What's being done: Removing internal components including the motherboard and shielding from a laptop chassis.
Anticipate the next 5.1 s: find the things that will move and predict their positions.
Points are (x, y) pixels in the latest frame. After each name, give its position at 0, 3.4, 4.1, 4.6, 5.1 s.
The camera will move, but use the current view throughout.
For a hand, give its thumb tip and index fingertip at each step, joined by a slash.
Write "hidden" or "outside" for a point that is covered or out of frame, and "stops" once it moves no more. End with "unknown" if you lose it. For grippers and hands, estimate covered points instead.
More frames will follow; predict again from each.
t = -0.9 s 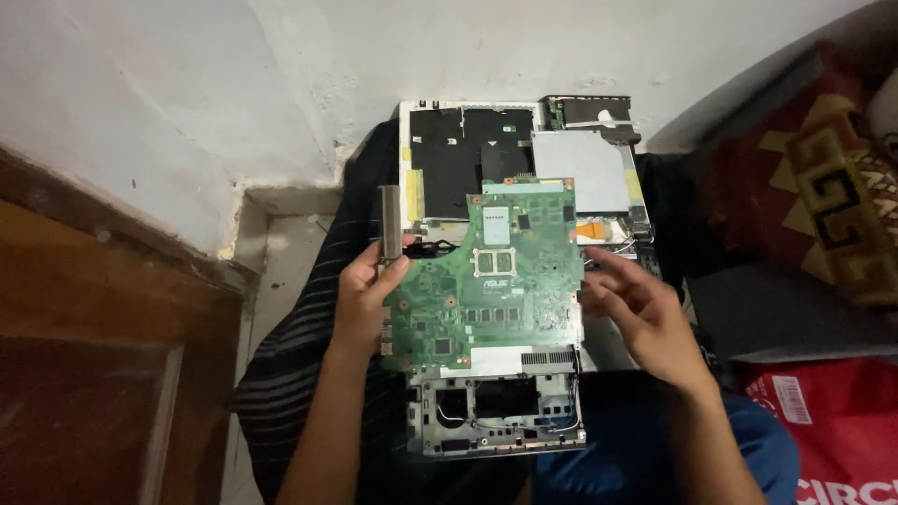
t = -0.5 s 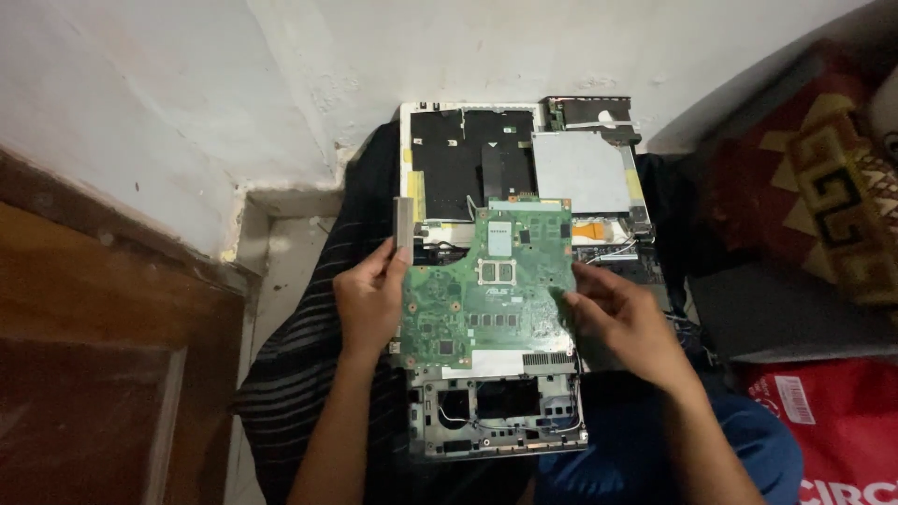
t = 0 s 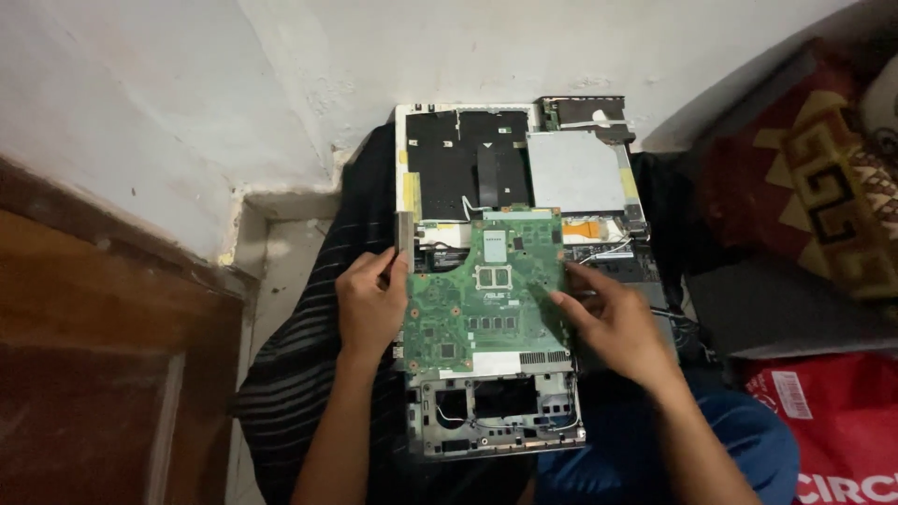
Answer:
right hand: (553, 299)/(563, 265) (773, 258)/(745, 251) (759, 259)/(739, 253) (660, 307)/(654, 285) (565, 348)/(567, 325)

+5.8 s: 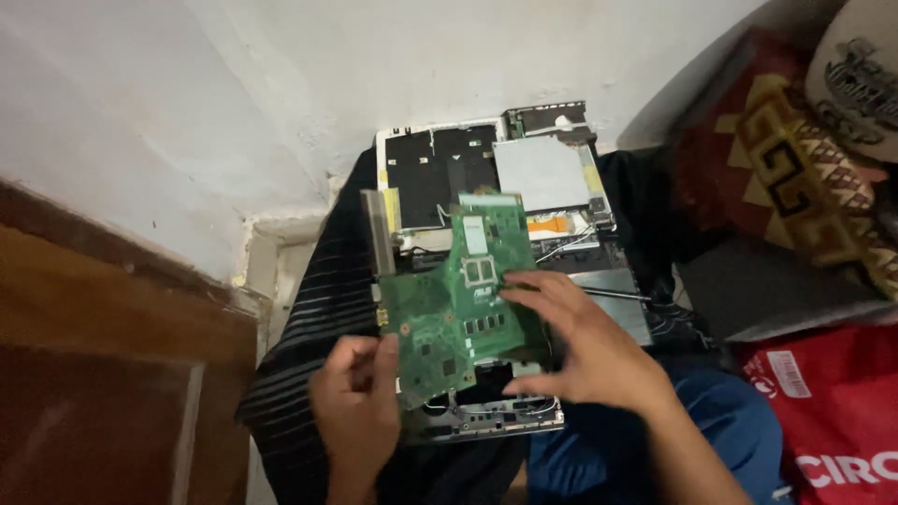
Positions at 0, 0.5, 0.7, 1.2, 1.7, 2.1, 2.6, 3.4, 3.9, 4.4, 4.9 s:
green laptop motherboard: (460, 304) (573, 272) (551, 245) (391, 328) (420, 298) (445, 309) (453, 316) stops
left hand: (393, 339)/(394, 365) (592, 363)/(562, 348) (470, 306)/(445, 276) (328, 312)/(330, 282) (360, 297)/(356, 290) (386, 305)/(380, 289) (400, 309)/(385, 289) (391, 301)/(380, 282) stops
right hand: (504, 391)/(501, 294) (565, 324)/(562, 321) (571, 288)/(580, 285) (434, 428)/(431, 388) (508, 322)/(505, 301) (506, 330)/(527, 307) (510, 324)/(542, 311) (524, 308)/(564, 311) (866, 223)/outside (864, 220)/outside (843, 248)/outside

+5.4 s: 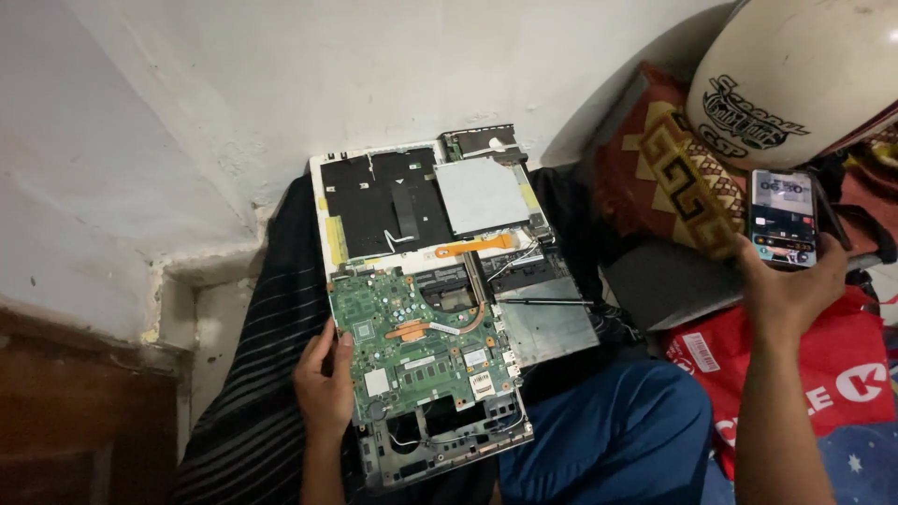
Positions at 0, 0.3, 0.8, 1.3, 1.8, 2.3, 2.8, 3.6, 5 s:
green laptop motherboard: (418, 344) (418, 344) (419, 343) (419, 342) (422, 340) (424, 341) (412, 335) (401, 339) (399, 343)
black precision screwdriver: (546, 302) (546, 302) (546, 302) (546, 302) (540, 298) (546, 295) (544, 254) (441, 325) (438, 329)
left hand: (347, 339)/(329, 316) (346, 340)/(328, 316) (347, 339)/(328, 315) (347, 338)/(331, 318) (347, 336)/(332, 317) (347, 335)/(335, 315) (386, 325)/(384, 304) (404, 341)/(410, 329) (402, 342)/(407, 334)
right hand: (741, 233)/(816, 234) (747, 233)/(819, 237) (749, 232)/(816, 236) (766, 226)/(822, 243) (555, 313)/(553, 288) (556, 308)/(555, 294) (557, 269)/(559, 255) (453, 331)/(453, 325) (461, 340)/(477, 338)

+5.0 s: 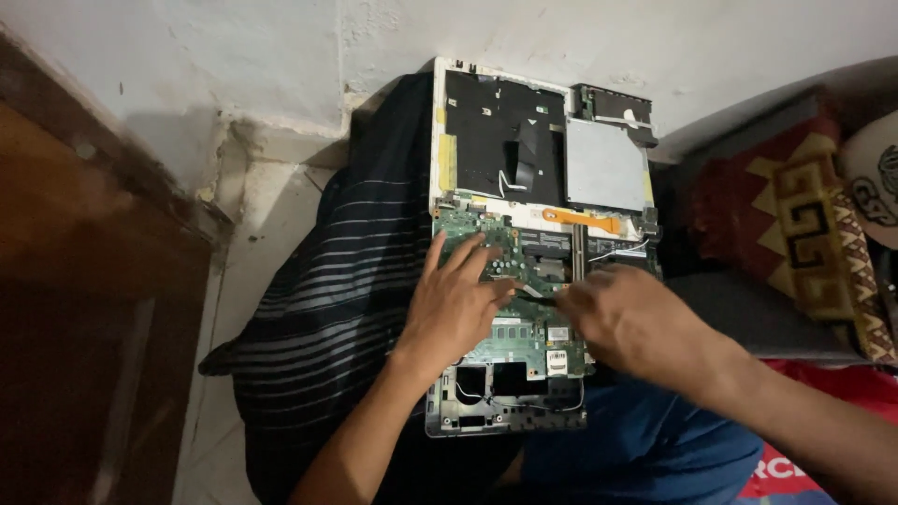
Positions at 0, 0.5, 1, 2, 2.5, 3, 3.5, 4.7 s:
left hand: (505, 301)/(512, 294) (507, 301)/(513, 295) (505, 303)/(508, 297) (505, 304)/(511, 297) (506, 301)/(509, 291) (508, 306)/(512, 290) (561, 329)/(581, 323) (569, 319)/(558, 305)
right hand: (572, 321)/(584, 322) (569, 310)/(587, 308) (568, 323)/(582, 320) (575, 317)/(582, 306) (571, 287)/(597, 296) (575, 326)/(575, 316) (568, 318)/(572, 313) (571, 305)/(566, 299)

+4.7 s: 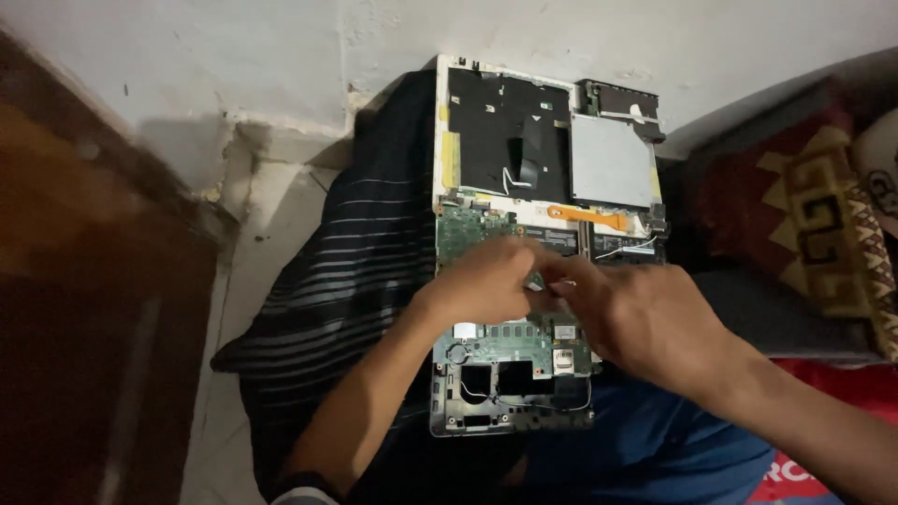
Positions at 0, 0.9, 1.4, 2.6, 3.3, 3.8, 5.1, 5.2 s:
black precision screwdriver: (550, 290) (552, 290) (547, 288) (552, 287) (543, 297) (544, 293) (618, 298) (620, 296)
left hand: (566, 310)/(555, 296) (561, 311)/(552, 290) (563, 305)/(563, 293) (568, 304)/(556, 296) (528, 297)/(548, 284) (508, 293)/(510, 280) (544, 304)/(546, 290) (546, 306)/(548, 288)
right hand: (566, 294)/(562, 289) (570, 292)/(552, 268) (565, 290)/(553, 270) (567, 293)/(551, 254) (567, 295)/(549, 259) (569, 288)/(571, 281) (664, 291)/(647, 294) (664, 291)/(645, 293)

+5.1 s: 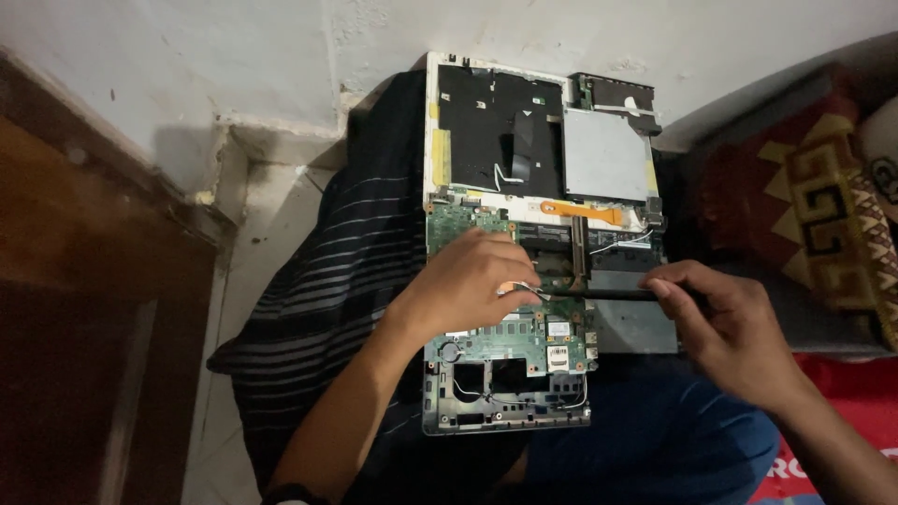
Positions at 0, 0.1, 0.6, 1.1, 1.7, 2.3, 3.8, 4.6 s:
black precision screwdriver: (612, 295) (613, 292) (702, 251) (755, 256) (796, 264) (630, 287) (499, 258) (498, 258)
left hand: (537, 302)/(540, 287) (539, 303)/(541, 286) (539, 301)/(532, 295) (627, 310)/(603, 308) (627, 290)/(614, 272) (492, 280)/(500, 259) (492, 277)/(483, 258) (511, 265)/(500, 262)
right hand: (657, 287)/(641, 289) (657, 287)/(639, 289) (764, 256)/(744, 260) (802, 275)/(782, 277) (831, 287)/(810, 284) (641, 304)/(635, 284) (533, 280)/(544, 278) (516, 254)/(561, 261)

